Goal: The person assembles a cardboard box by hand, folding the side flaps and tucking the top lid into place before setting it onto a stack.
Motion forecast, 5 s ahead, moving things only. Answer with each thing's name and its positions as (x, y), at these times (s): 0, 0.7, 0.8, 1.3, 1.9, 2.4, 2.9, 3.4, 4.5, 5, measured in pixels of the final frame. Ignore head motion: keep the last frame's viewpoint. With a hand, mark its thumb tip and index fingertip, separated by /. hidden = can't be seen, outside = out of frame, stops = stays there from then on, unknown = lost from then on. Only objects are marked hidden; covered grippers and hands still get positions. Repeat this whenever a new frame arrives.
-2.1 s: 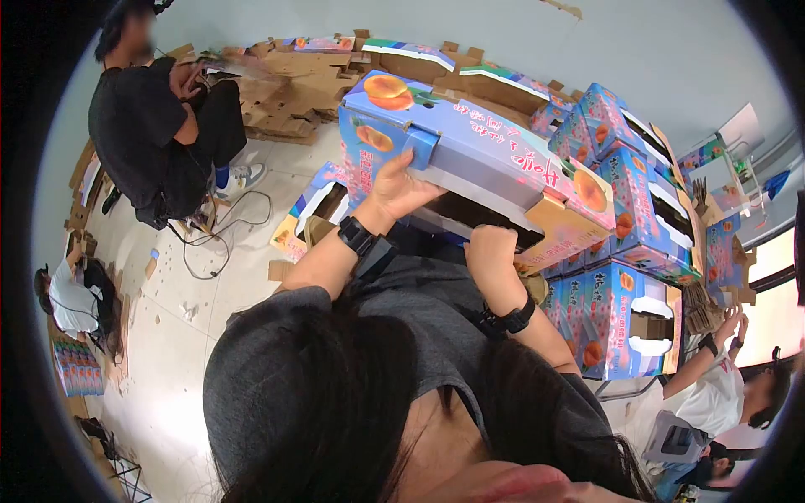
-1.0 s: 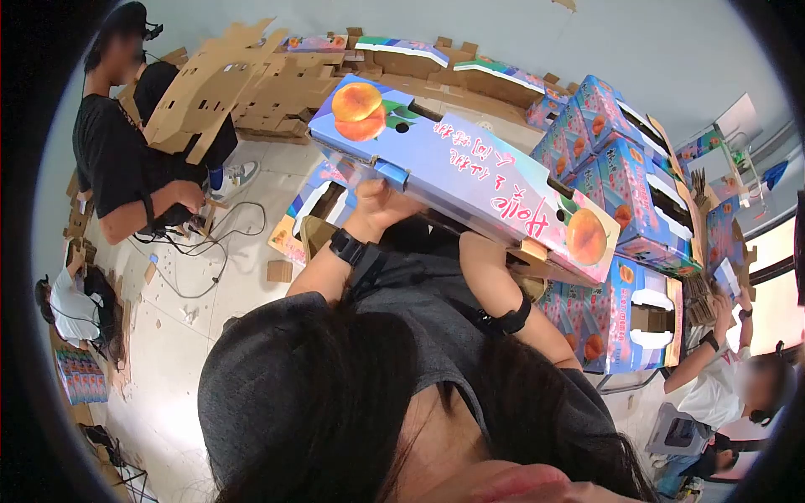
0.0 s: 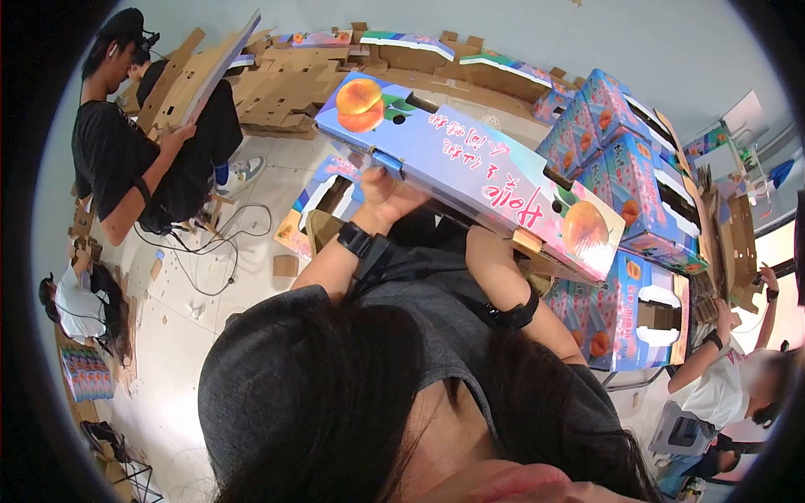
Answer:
blue peach-print cardboard box: (468, 179) (467, 182) (469, 180) (489, 157) (489, 157) (491, 158) (486, 154) (492, 161) (480, 171) (483, 178)
left hand: (373, 172)/(421, 138) (371, 173)/(427, 138) (373, 168)/(425, 136) (405, 128)/(454, 152) (315, 142)/(333, 144) (277, 147)/(309, 139) (390, 207)/(383, 144) (387, 216)/(383, 160) (373, 239)/(382, 194) (374, 247)/(388, 199)
right hand: (475, 224)/(479, 202) (470, 224)/(481, 200) (469, 233)/(482, 212) (478, 226)/(494, 211) (478, 209)/(509, 209) (507, 197)/(514, 212) (497, 206)/(518, 217) (496, 210)/(517, 217) (469, 190)/(498, 103) (459, 212)/(504, 124)

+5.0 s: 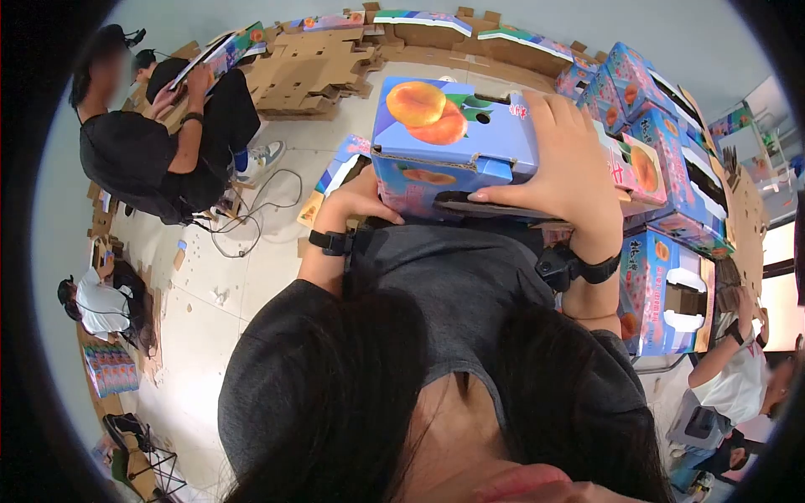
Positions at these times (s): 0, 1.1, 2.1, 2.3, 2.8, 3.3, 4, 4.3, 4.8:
blue peach-print cardboard box: (509, 153) (507, 163) (490, 131) stops
left hand: (398, 227)/(411, 176) (435, 211)/(394, 84) (418, 95)/(393, 58) (418, 90)/(392, 58) (419, 87)/(394, 59) stops
right hand: (486, 189)/(530, 96) (490, 210)/(540, 117) (453, 190)/(465, 160) (442, 196)/(459, 159) (443, 201)/(463, 160) (444, 196)/(464, 161) stops

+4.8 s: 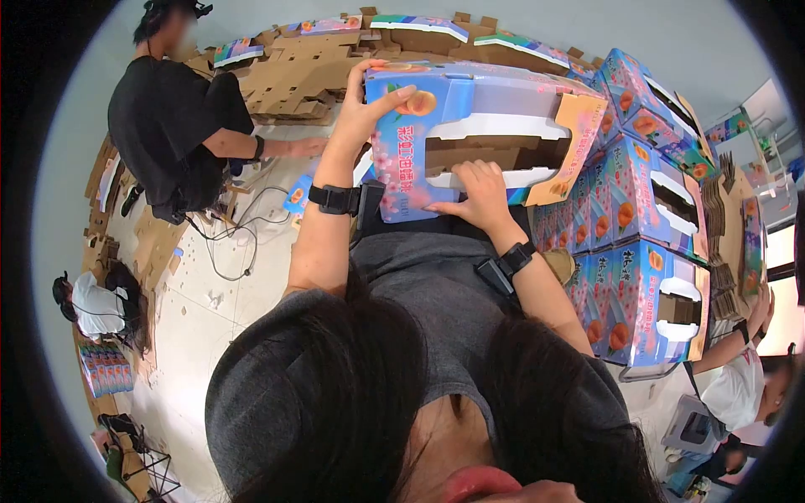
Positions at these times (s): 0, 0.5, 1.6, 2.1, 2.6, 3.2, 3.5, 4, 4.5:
blue peach-print cardboard box: (484, 138) (490, 139) (500, 102) (498, 137) (502, 156) (493, 146) (489, 150) stops
blue peach-print cardboard box: (308, 191) (308, 191) (308, 191) (308, 191) (308, 191) (345, 162) (341, 160) (346, 175) (346, 159)
left hand: (408, 92)/(386, 66) (411, 117)/(385, 68) (387, 110)/(368, 92) (411, 133)/(394, 144) (313, 139)/(323, 146) (362, 213)/(344, 189) (357, 210)/(339, 189) (368, 222)/(345, 199) (377, 189)/(347, 176)
right hand: (432, 208)/(456, 175) (430, 213)/(455, 178) (485, 180)/(513, 151) (504, 154)/(525, 156) (520, 162)/(539, 164) (511, 154)/(523, 157) stops

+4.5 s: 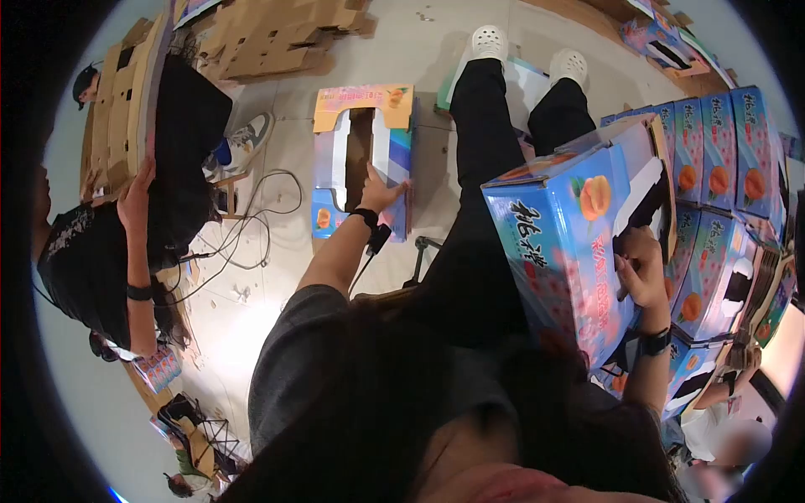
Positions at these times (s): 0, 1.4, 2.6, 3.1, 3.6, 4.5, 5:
blue peach-print cardboard box: (585, 239) (593, 237) (642, 356) (625, 381) (582, 314) (570, 290) (571, 300)
blue peach-print cardboard box: (362, 161) (352, 157) (353, 214) stops
left hand: (408, 185)/(365, 161) (391, 185)/(355, 162) (360, 230)/(290, 175) (571, 428)/(602, 427) (578, 347)/(578, 307) (496, 320)/(507, 285) (495, 313)/(504, 282)
right hand: (613, 262)/(629, 262) (612, 263)/(627, 264) (625, 375)/(649, 366) (606, 375)/(630, 362) (599, 320)/(624, 282) (623, 275)/(655, 250) (640, 311)/(614, 283)

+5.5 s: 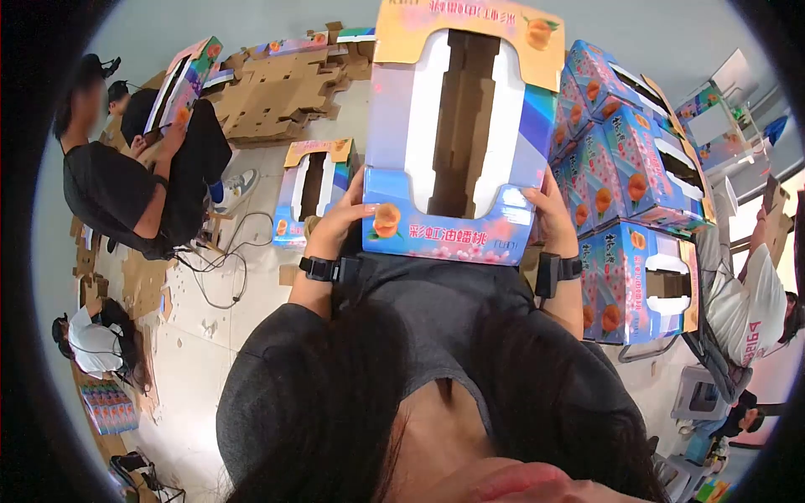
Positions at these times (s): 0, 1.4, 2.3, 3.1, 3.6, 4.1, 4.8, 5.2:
blue peach-print cardboard box: (463, 132) (457, 130) (694, 169) (667, 292) (666, 289) (672, 278) (675, 261) (665, 174)
left hand: (377, 204)/(378, 170) (384, 219)/(385, 175) (261, 173)/(290, 190) (277, 168)/(299, 190) (278, 168)/(300, 186) (287, 168)/(305, 187) (292, 169)/(309, 187) (295, 169)/(310, 189)
right hand: (522, 188)/(524, 153) (440, 258)/(459, 225) (612, 256)/(676, 237) (652, 299)/(680, 286) (642, 281)/(674, 249) (652, 257)/(674, 235) (649, 242)/(673, 215) (635, 156)/(652, 130)

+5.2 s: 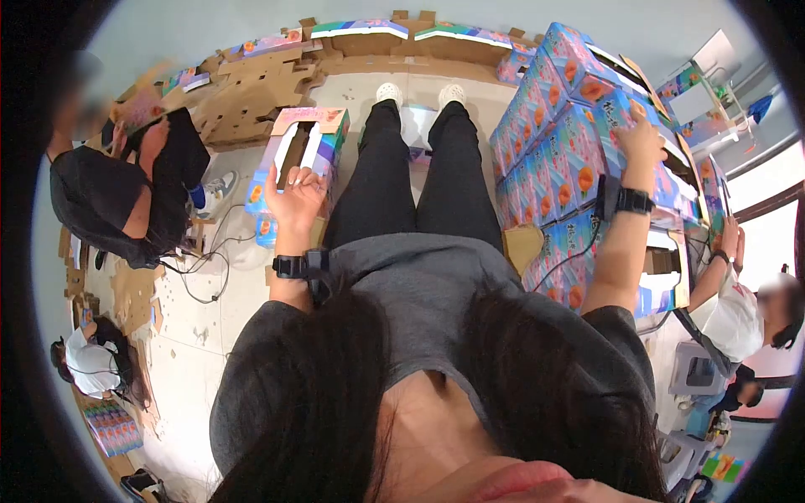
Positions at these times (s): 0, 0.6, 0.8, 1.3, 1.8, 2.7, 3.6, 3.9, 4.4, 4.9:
blue peach-print cardboard box: (299, 153) (299, 153) (299, 153) (299, 153) (299, 153) (305, 151) (315, 98) (389, 72) (435, 149) (435, 144)
left hand: (272, 165)/(288, 184) (317, 163)/(337, 180) (355, 188)/(371, 198) (372, 179)/(383, 186) (392, 163)/(393, 175) (325, 196)/(295, 166) (326, 144)/(300, 111) (355, 158)/(361, 95) (379, 235)/(416, 171) (441, 198)/(435, 163)
right hand: (616, 133)/(632, 107) (509, 124)/(518, 101) (433, 192)/(419, 174) (407, 144)/(419, 168) (405, 155)/(415, 167) (405, 154)/(415, 162) (425, 139)/(433, 147) (468, 142)/(484, 148) (453, 204)/(476, 176) (452, 187)/(467, 168)

